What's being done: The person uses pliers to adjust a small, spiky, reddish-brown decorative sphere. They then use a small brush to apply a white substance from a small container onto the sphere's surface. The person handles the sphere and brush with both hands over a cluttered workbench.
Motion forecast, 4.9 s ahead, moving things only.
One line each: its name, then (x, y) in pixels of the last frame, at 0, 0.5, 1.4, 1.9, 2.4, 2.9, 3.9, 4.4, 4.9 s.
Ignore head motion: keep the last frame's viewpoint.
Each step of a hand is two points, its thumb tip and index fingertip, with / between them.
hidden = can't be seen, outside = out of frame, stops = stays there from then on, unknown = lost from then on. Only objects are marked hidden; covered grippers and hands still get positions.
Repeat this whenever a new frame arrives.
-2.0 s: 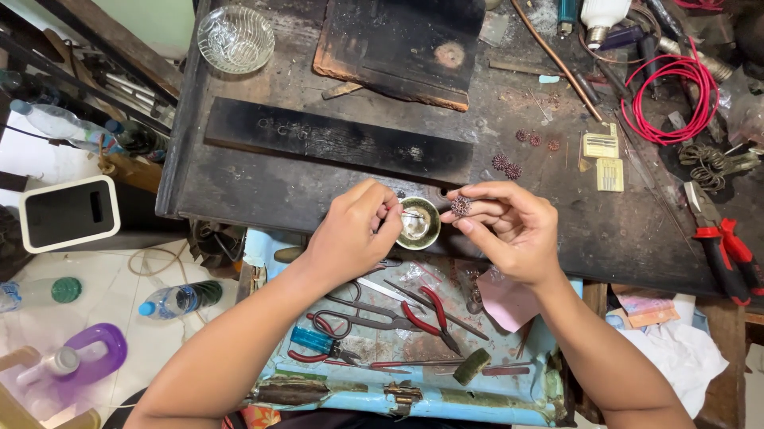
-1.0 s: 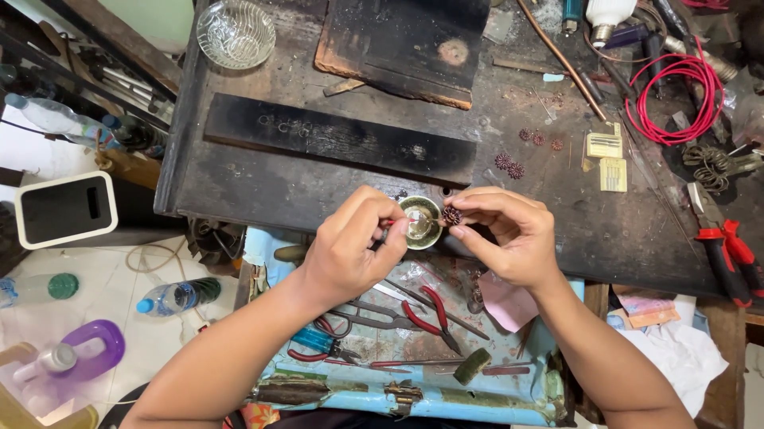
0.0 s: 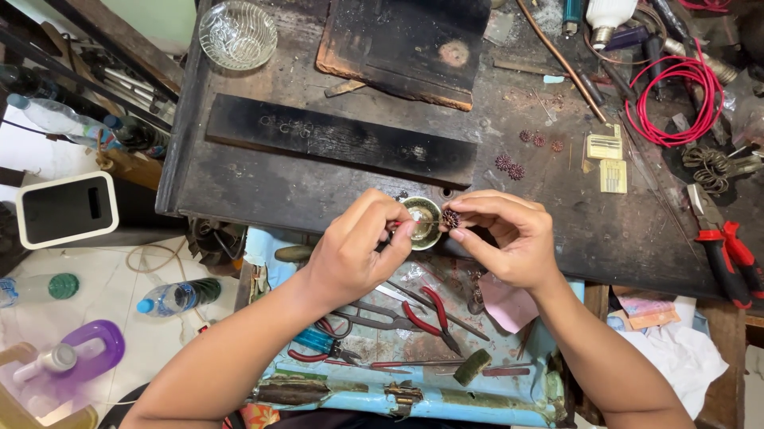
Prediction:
small spiky reddish-brown sphere: (450, 218) (450, 219) (452, 219) (453, 218) (453, 219) (453, 220) (459, 213) (466, 205) (463, 208)
left hand: (412, 220)/(409, 225) (411, 221)/(408, 226) (416, 224)/(413, 227) (416, 232)/(415, 231) (417, 234)/(416, 234) (416, 233)/(415, 233) (394, 201)/(391, 211) (398, 207)/(393, 214) (399, 208)/(392, 216)
right hand: (450, 230)/(453, 207) (452, 230)/(453, 205) (452, 229)/(451, 204) (457, 228)/(454, 205) (453, 231)/(454, 207) (454, 230)/(455, 207) (467, 221)/(458, 200) (469, 219)/(470, 188) (464, 221)/(467, 196)

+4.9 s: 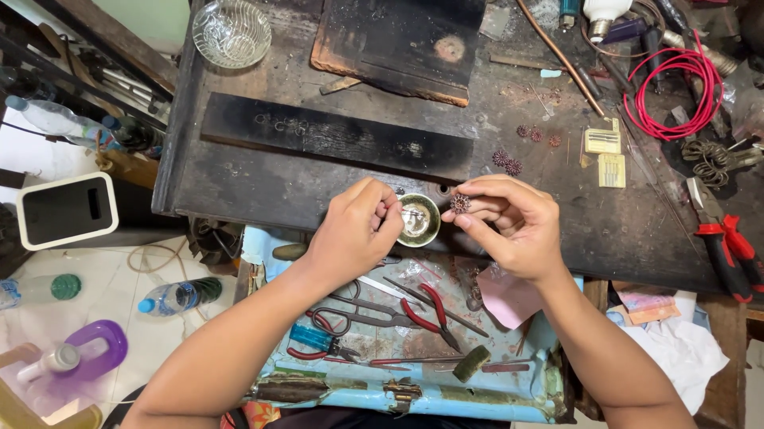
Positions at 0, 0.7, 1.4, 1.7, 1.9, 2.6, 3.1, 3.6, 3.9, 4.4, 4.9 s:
small thin red-handled brush: (402, 211) (401, 210) (403, 210) (410, 219) (411, 220) (414, 221) (399, 214) (401, 210) (402, 210) (402, 211) (410, 220)
left hand: (396, 205)/(388, 213) (394, 201)/(388, 210) (391, 207)/(393, 216) (407, 221)/(407, 221) (409, 221)/(406, 222) (414, 223)/(413, 223) (396, 215)/(393, 218) (395, 202)/(388, 208) (394, 203)/(389, 209) (395, 204)/(389, 212) (408, 222)/(407, 225)
right hand: (460, 217)/(463, 192) (459, 218)/(461, 194) (456, 221)/(459, 198) (450, 225)/(454, 202) stops

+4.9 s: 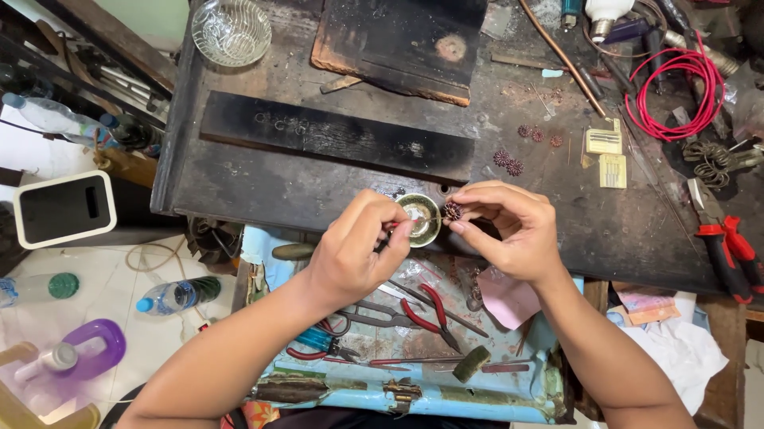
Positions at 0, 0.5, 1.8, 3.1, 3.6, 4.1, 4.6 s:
small spiky reddish-brown sphere: (451, 211) (450, 213) (454, 213) (462, 206) (462, 196) (422, 157) (420, 154)
left hand: (409, 223)/(408, 225) (410, 221)/(409, 224) (404, 217)/(403, 220) (403, 211)/(399, 213) (396, 205)/(396, 203) outside/(396, 392) (387, 416)/(372, 398)
right hand: (451, 224)/(456, 199) (451, 224)/(454, 201) (457, 221)/(456, 197) (476, 208)/(462, 190) (459, 208)/(462, 182) (424, 167)/(420, 148) (419, 166)/(422, 140)

